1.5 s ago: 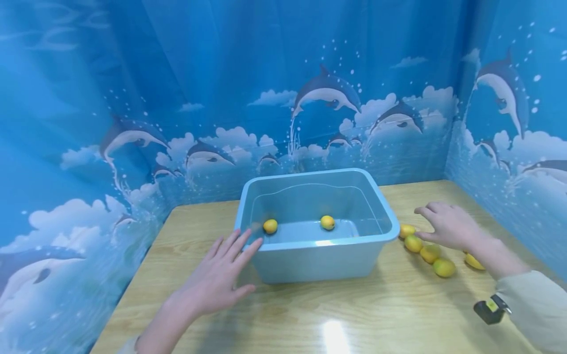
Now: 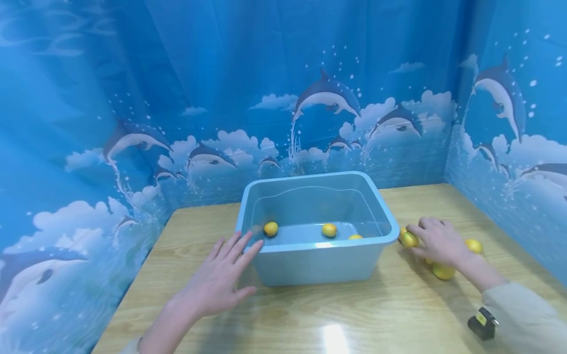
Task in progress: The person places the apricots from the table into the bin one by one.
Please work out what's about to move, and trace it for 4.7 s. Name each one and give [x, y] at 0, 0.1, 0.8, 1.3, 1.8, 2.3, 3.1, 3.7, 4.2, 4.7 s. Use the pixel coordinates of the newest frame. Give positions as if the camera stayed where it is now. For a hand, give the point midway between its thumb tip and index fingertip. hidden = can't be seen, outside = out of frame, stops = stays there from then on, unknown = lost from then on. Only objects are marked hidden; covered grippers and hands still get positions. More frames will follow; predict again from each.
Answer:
yellow-green apricot: [409, 239] [409, 235] [408, 196] [394, 178] [375, 172] [360, 171] [343, 222] stops
right hand: [409, 241] [409, 236] [405, 198] [393, 181] [375, 174] [359, 173] [366, 176] [395, 190] [405, 215] [405, 231]

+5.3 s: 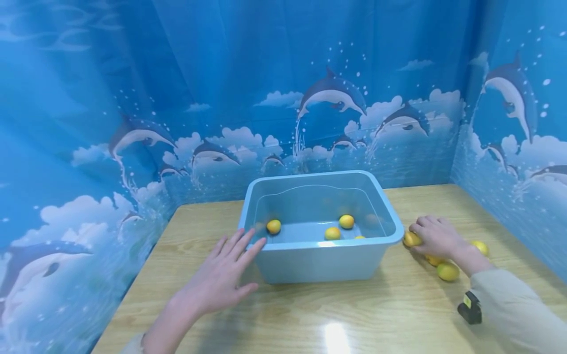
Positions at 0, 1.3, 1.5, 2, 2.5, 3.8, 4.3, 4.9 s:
yellow apricot: [412, 238] [420, 211] [420, 205] [415, 189] [404, 174] [348, 233] hidden hidden
right hand: [411, 241] [419, 215] [419, 208] [415, 191] [404, 177] [362, 170] [390, 182] [437, 205]

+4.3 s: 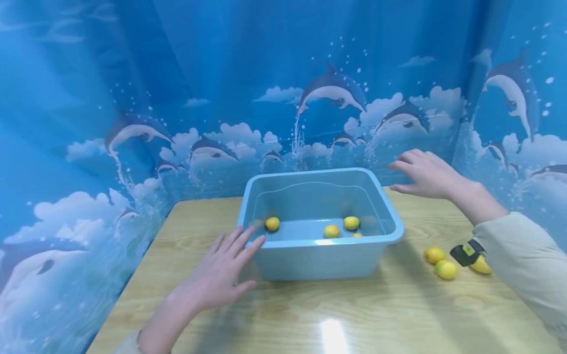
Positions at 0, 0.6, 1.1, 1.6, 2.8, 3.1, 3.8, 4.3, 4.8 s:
yellow apricot: [476, 248] [476, 248] [476, 248] [476, 248] [476, 245] [476, 245] [456, 223] [435, 214] [425, 196]
right hand: [390, 180] [437, 204] [474, 222] [482, 238] [474, 247] [473, 246] [452, 225] [433, 217] [423, 198]

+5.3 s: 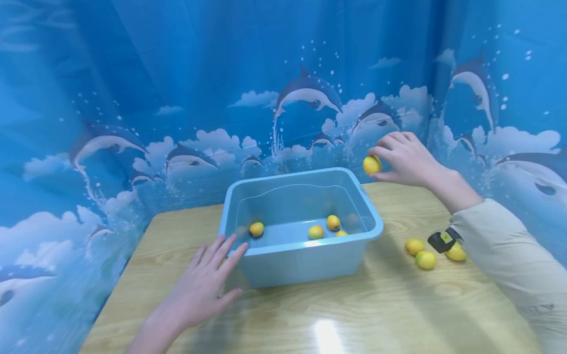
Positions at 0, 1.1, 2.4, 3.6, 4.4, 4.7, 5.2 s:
yellow apricot: [372, 165] [326, 219] stops
yellow apricot: [415, 247] [415, 247] [415, 247] [415, 247] [403, 234] [403, 234] [402, 230]
right hand: [371, 168] [343, 166] [415, 217] [415, 242] [401, 236] [403, 237] [400, 231]

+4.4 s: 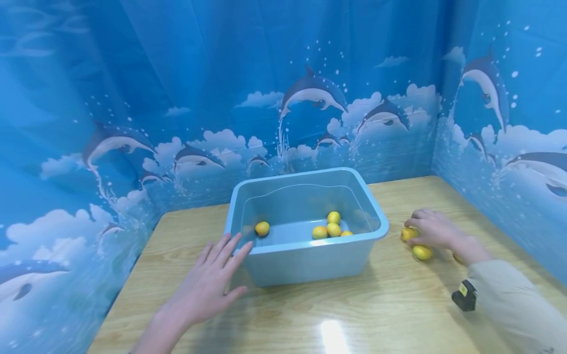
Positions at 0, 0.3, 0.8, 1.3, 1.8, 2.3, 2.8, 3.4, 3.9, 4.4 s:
yellow apricot: [409, 234] [410, 235] [408, 230] [401, 219] [399, 199] [385, 178] [356, 169] [346, 171] [336, 220] [336, 220]
right hand: [407, 236] [409, 237] [406, 231] [399, 220] [399, 203] [385, 182] [356, 174] [345, 174] [353, 175] [384, 191]

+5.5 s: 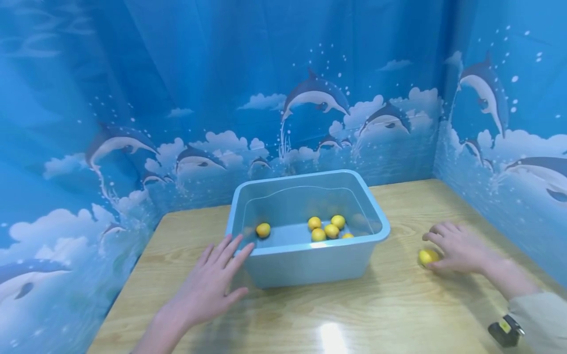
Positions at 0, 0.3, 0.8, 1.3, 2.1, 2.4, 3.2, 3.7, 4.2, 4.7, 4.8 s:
yellow-green apricot: [429, 258] [429, 258] [425, 249] [415, 230] [397, 201] [391, 193] [351, 179] [343, 173] [336, 225] stops
right hand: [425, 253] [426, 260] [420, 249] [413, 232] [399, 204] [395, 196] [358, 182] [349, 177] [348, 176] [372, 181] [379, 183]

